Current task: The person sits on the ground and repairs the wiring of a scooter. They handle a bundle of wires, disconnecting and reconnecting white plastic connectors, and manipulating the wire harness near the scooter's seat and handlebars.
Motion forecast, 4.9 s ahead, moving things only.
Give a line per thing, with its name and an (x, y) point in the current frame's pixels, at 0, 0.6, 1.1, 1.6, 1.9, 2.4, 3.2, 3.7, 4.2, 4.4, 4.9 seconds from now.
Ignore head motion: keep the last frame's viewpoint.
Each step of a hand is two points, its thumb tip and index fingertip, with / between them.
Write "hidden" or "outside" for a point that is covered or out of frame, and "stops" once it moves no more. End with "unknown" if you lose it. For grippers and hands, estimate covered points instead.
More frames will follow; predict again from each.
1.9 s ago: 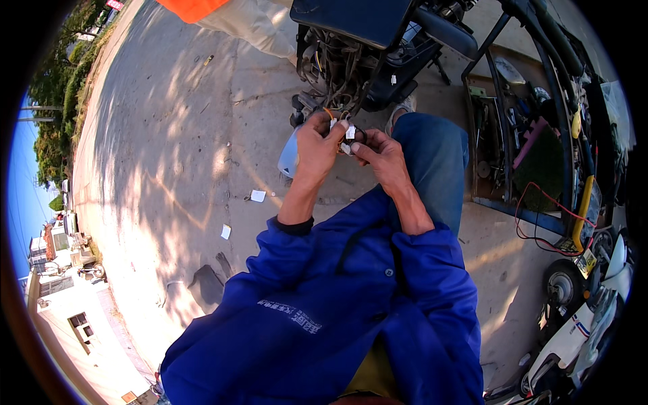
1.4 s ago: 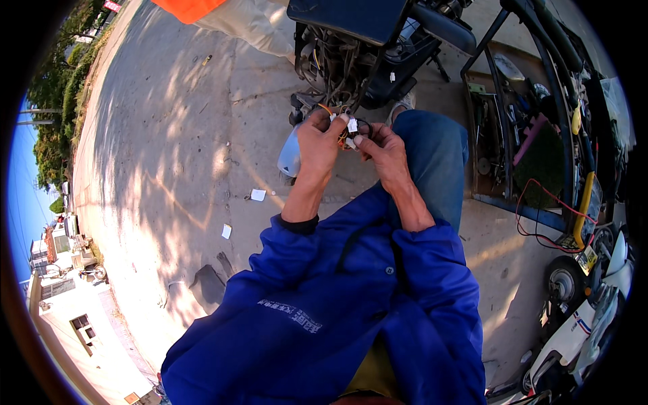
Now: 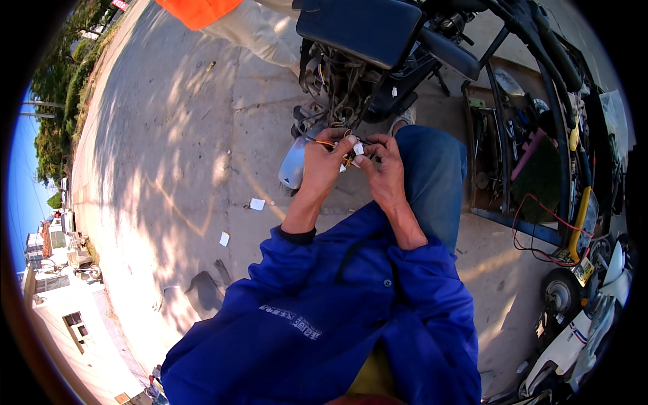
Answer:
wire bundle with white plastic connectors: (351, 153) (348, 151) (349, 152) (364, 151) (370, 148) (363, 155) (370, 157) (362, 153) (355, 151) stops
left hand: (351, 139)/(348, 134) (344, 133)/(344, 131) (345, 135)/(347, 133) (357, 153)/(354, 142) (373, 163)/(360, 135) (401, 198)/(404, 177) (348, 100)/(337, 87) (350, 69)/(292, 21) (363, 48)/outside (355, 39)/outside (340, 38)/outside
right hand: (361, 158)/(365, 151) (362, 157)/(359, 152) (364, 157)/(362, 151) (375, 153)/(371, 146) (378, 153)/(375, 145) (380, 170)/(372, 163) (368, 168)/(367, 165) (365, 169)/(366, 165) (358, 166)/(363, 159) stops

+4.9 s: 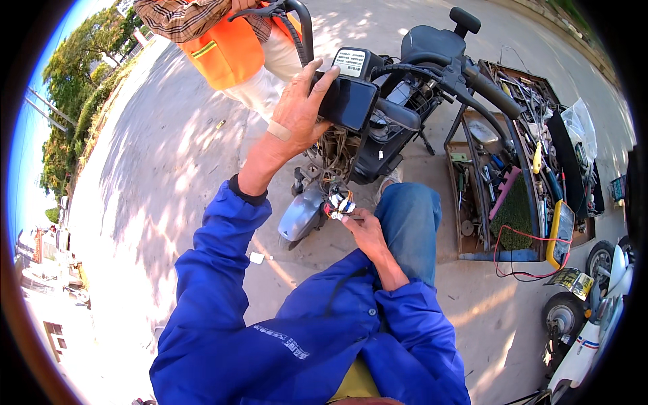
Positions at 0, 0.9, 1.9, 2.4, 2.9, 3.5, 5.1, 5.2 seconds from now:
left hand: (329, 113)/(337, 68) (350, 141)/(335, 141) (339, 141)/(330, 143) (330, 142)/(324, 141) (335, 142)/(328, 137) (336, 177)/(334, 175) (349, 182)/(340, 182) (348, 183)/(338, 183)
right hand: (344, 218)/(349, 212) (349, 217)/(352, 215) (349, 217)/(352, 215) (348, 218)/(352, 215) (347, 219)/(351, 214) (339, 235)/(345, 225) (344, 214)/(358, 202) (340, 217)/(358, 198)

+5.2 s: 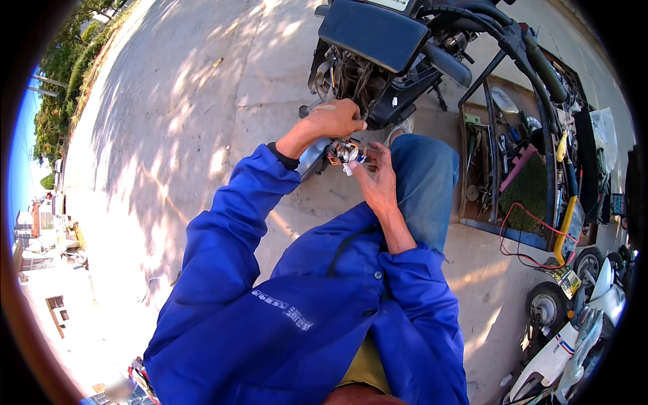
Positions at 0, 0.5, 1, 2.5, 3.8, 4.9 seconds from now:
left hand: (362, 127)/(350, 127) (363, 117)/(361, 127) (362, 114)/(364, 115) (341, 135)/(341, 138) (343, 142)/(341, 136) (336, 131)/(337, 137)
right hand: (351, 164)/(372, 145) (356, 164)/(369, 143) (370, 159)/(377, 140) (363, 154)/(365, 151) (366, 141)/(360, 141) (356, 149)/(361, 142)

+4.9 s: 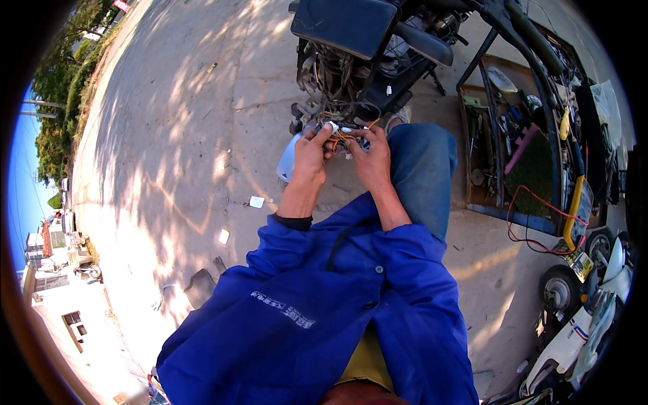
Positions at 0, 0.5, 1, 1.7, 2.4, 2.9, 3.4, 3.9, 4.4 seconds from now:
left hand: (328, 125)/(330, 132) (329, 128)/(333, 133) (328, 129)/(333, 133) (333, 132)/(336, 134) (337, 135)/(338, 135) (336, 133)/(340, 140) (334, 133)/(339, 140) (333, 131)/(336, 137) (337, 146)/(338, 132)

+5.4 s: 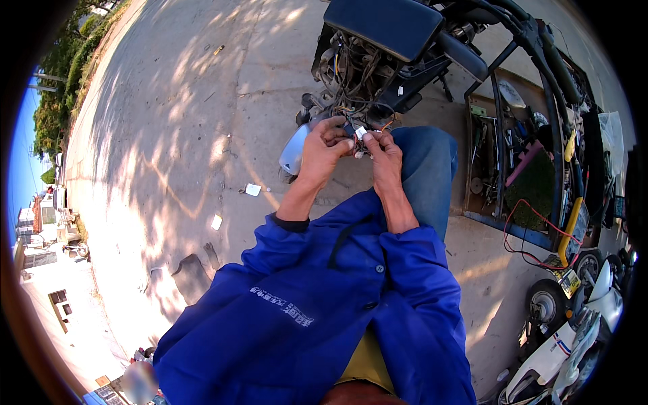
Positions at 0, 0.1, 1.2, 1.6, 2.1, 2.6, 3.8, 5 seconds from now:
left hand: (351, 141)/(345, 120) (352, 142)/(344, 120) (343, 127)/(344, 124) (343, 127)/(343, 127) (339, 129)/(342, 127) (352, 140)/(344, 126) (339, 131)/(335, 122) (331, 129)/(331, 119)
right hand: (366, 137)/(363, 135) (366, 136)/(363, 133) (358, 140)/(365, 135) (347, 147)/(364, 137) (351, 144)/(364, 138) (352, 145)/(366, 140) (363, 138)/(367, 135) (356, 142)/(360, 135)

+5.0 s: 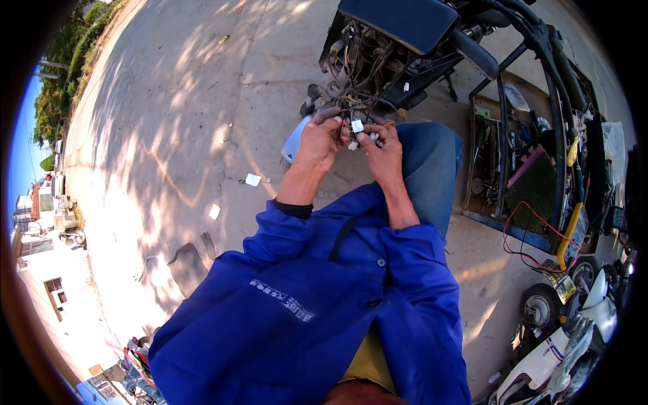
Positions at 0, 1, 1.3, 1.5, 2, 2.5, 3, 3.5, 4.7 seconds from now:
left hand: (336, 120)/(336, 111) (332, 120)/(332, 107) (355, 134)/(349, 117) (359, 139)/(350, 116) (327, 115)/(331, 107) (328, 118)/(331, 110) (342, 128)/(340, 113) (351, 133)/(344, 120) (355, 121)/(358, 124)
right hand: (361, 135)/(365, 128) (381, 121)/(379, 123) (387, 120)/(380, 123) (390, 126)/(380, 120) (379, 130)/(381, 115) (379, 130)/(381, 117) (379, 136)/(381, 119) (370, 136)/(373, 124) (361, 136)/(371, 126)

